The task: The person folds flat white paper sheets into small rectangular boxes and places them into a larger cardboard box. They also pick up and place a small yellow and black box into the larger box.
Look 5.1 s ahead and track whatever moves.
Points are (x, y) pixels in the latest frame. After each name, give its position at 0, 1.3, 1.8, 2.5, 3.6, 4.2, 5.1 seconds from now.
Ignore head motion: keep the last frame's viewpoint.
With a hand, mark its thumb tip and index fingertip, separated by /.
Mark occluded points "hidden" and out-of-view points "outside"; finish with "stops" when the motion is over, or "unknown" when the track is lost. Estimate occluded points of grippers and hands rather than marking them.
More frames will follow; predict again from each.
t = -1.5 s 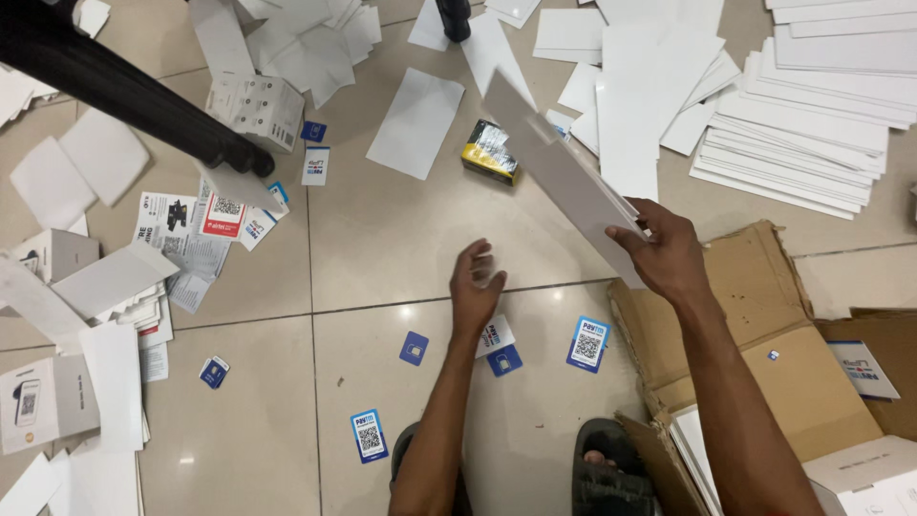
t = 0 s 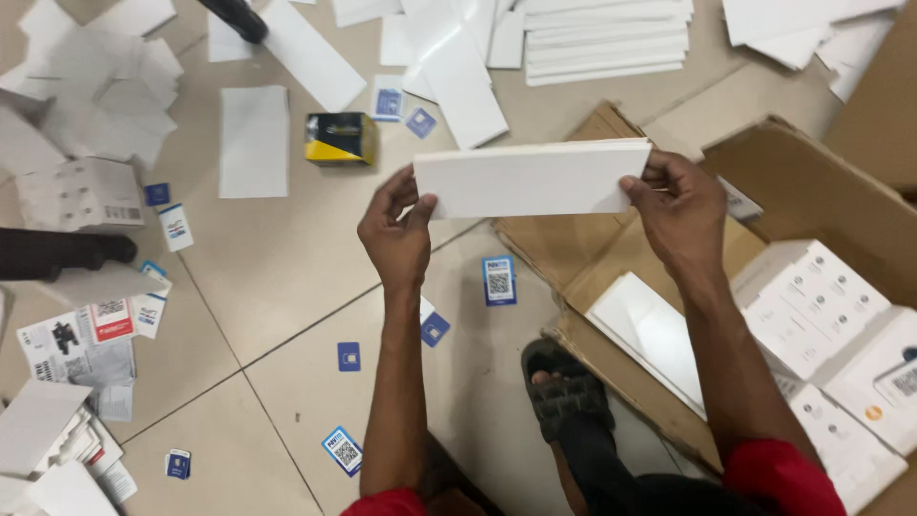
stack of white paper sheets: (530, 179) (645, 310) (623, 322) stops
stack of white paper sheets: (456, 72) (456, 72) (456, 72) (448, 26) (425, 94) (417, 132) (405, 236)
left hand: (431, 200)/(411, 171) (609, 298)/(623, 263) (466, 145)/(420, 110) (459, 83)/(446, 77) (499, 221)/(491, 177) (511, 238)/(494, 184) (377, 260)/(335, 260)
right hand: (625, 179)/(632, 158) (664, 340)/(677, 298) (504, 131)/(520, 88) (472, 88)/(497, 53) (479, 160)/(474, 106) (464, 167)/(476, 130) (422, 235)/(408, 224)

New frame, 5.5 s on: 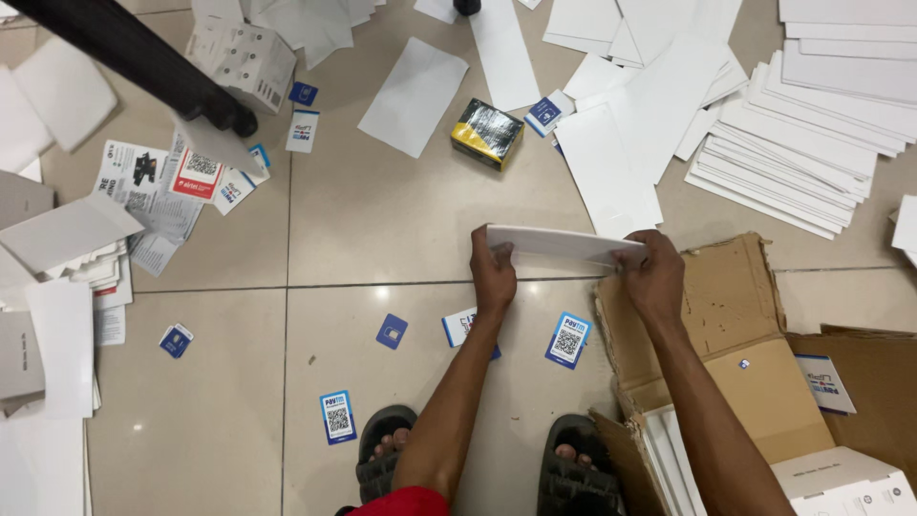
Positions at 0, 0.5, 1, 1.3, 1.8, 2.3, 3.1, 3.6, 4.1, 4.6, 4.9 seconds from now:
stack of white paper sheets: (566, 245) (595, 214) (597, 214) (595, 218) (588, 215) (540, 237) (578, 242) (749, 426) outside (739, 502) (690, 461)
left hand: (509, 245)/(499, 228) (558, 216)/(530, 170) (557, 214)/(529, 171) (553, 215)/(530, 175) (550, 215)/(519, 174) (492, 243)/(470, 226) (495, 255)/(499, 212) (695, 371)/(731, 321) (690, 455)/(744, 415) (703, 462)/(735, 420) (677, 370)/(685, 347)
right hand: (622, 251)/(632, 240) (622, 236)/(663, 214) (619, 234)/(662, 211) (621, 237)/(645, 210) (627, 235)/(637, 220) (586, 240)/(605, 213) (642, 254)/(662, 241) (790, 508)/(833, 498) outside outside (709, 428)/(718, 402)

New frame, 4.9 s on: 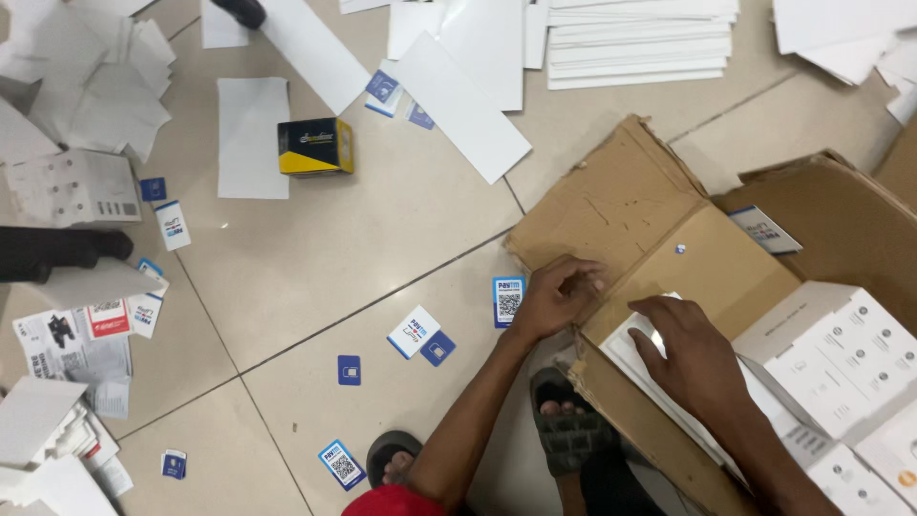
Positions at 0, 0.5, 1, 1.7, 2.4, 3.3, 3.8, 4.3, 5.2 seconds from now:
stack of white paper sheets: (480, 64) (480, 64) (508, 74) (515, 116) (413, 254) (433, 205) (443, 201) (443, 207) (712, 349)
left hand: (596, 287)/(598, 261) (467, 113)/(408, 89) (473, 108)/(473, 89) (496, 191)/(485, 150) (363, 320)/(295, 322) (391, 241)/(328, 235) (399, 242)/(346, 228) (391, 264)/(371, 233) (652, 328)/(665, 273)
right hand: (636, 334)/(637, 305) (497, 111)/(547, 58) (508, 90)/(524, 76) (518, 145)/(528, 122) (443, 249)/(411, 242) (451, 200)/(434, 195) (491, 175)/(530, 120) (506, 167)/(493, 156) (767, 432)/(805, 415)

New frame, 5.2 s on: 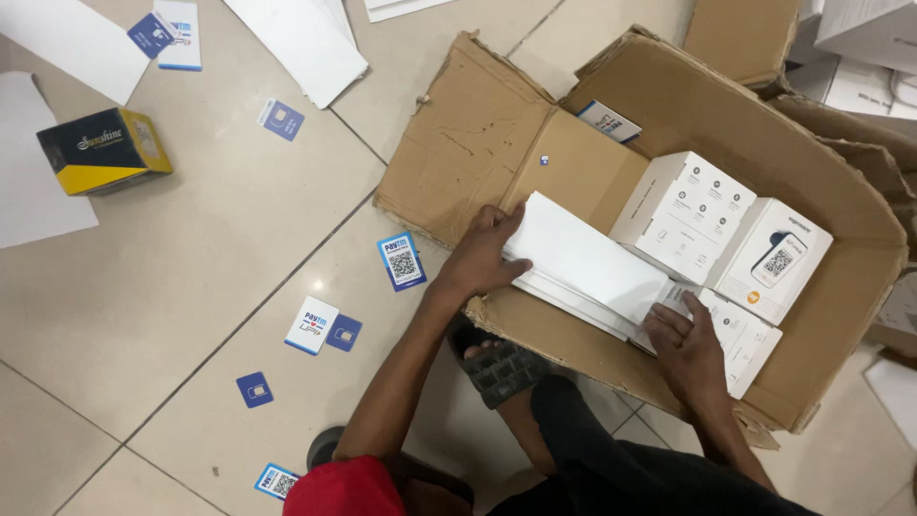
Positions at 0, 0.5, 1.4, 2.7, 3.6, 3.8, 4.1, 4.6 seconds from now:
stack of white paper sheets: (587, 262) (591, 265) (530, 268) (530, 268) (530, 268) (530, 268) hidden hidden
stack of white paper sheets: (304, 40) (304, 40) (304, 40) (230, 18) (300, 147) (386, 129) (537, 233) (577, 266)
left hand: (528, 260)/(526, 203) (536, 275)/(545, 224) (343, 197)/(312, 163) (252, 107)/(203, 77) (185, 202)/(152, 185) (241, 161)/(196, 135) (453, 204)/(447, 172) (513, 255)/(522, 212)
right hand: (646, 322)/(674, 296) (605, 324)/(634, 268) (406, 197)/(397, 157) (273, 70)/(270, 45) (350, 113)/(350, 91) (458, 125)/(473, 93) (608, 275)/(645, 239) (597, 327)/(623, 290)

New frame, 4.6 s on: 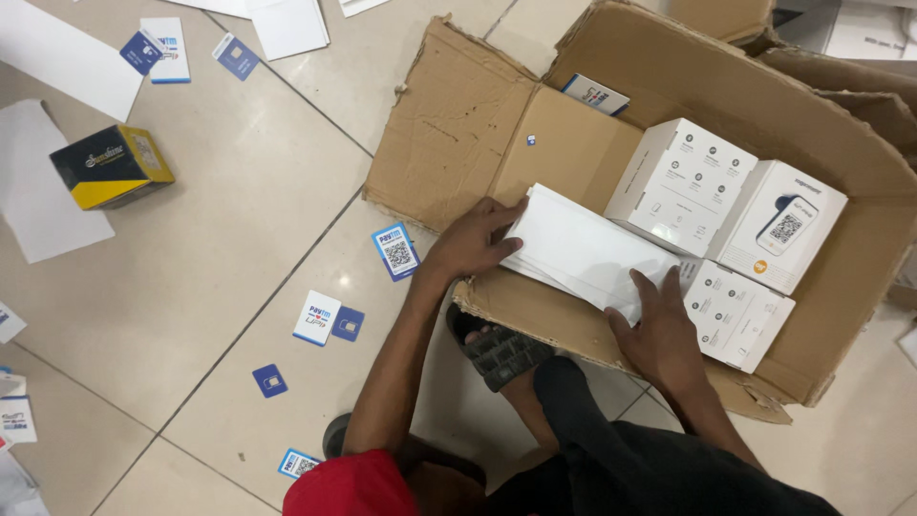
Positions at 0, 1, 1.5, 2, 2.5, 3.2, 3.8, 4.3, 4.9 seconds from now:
stack of white paper sheets: (590, 251) (549, 256) stops
stack of white paper sheets: (289, 24) (289, 24) outside outside outside outside (296, 63) (256, 28) (229, 197)
left hand: (517, 245)/(524, 201) (353, 193)/(325, 152) (245, 55)/(188, 21) (227, 29)/(163, 8) (198, 7)/(133, 6) (249, 41)/(176, 12) (295, 115)/(250, 70) (306, 188)/(277, 162) (280, 285)/(243, 271)
right hand: (610, 315)/(636, 274) (382, 189)/(363, 123) (260, 37)/outside (229, 7)/outside outside outside (300, 65)/(307, 28) (270, 36)/outside (281, 176)/(249, 166)

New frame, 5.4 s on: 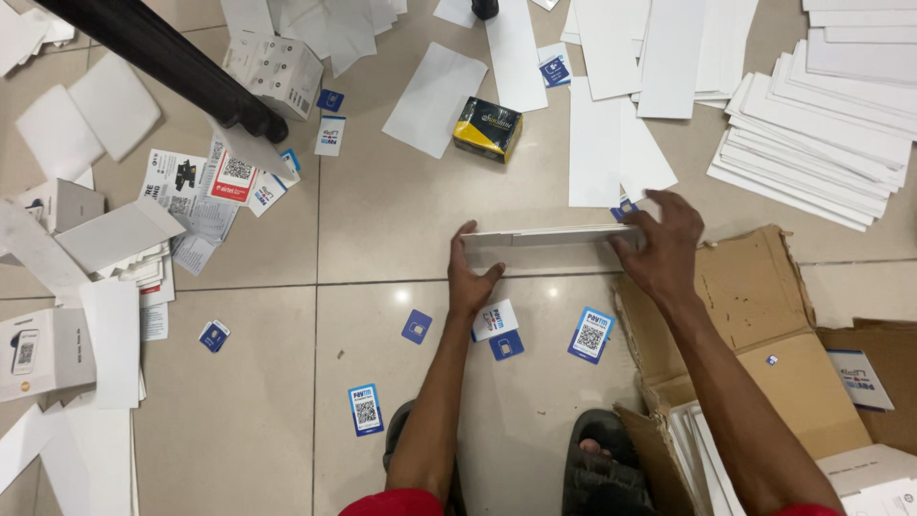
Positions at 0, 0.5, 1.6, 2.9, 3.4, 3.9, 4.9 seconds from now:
stack of white paper sheets: (552, 244) (589, 246) (805, 495) (723, 424) stops
stack of white paper sheets: (671, 57) (671, 57) (671, 57) (671, 57) (666, 39) (651, 67) (632, 141)
left hand: (506, 270)/(471, 224) (517, 255)/(513, 232) (745, 438)/(779, 392) (611, 182)/(577, 142) (620, 141)/(585, 102) (616, 156)/(592, 109) (611, 265)/(598, 216)
right hand: (615, 240)/(627, 218) (670, 239)/(676, 228) outside (674, 212)/(705, 164) (640, 80)/(715, 51) (626, 138)/(666, 100) (621, 211)/(654, 171)

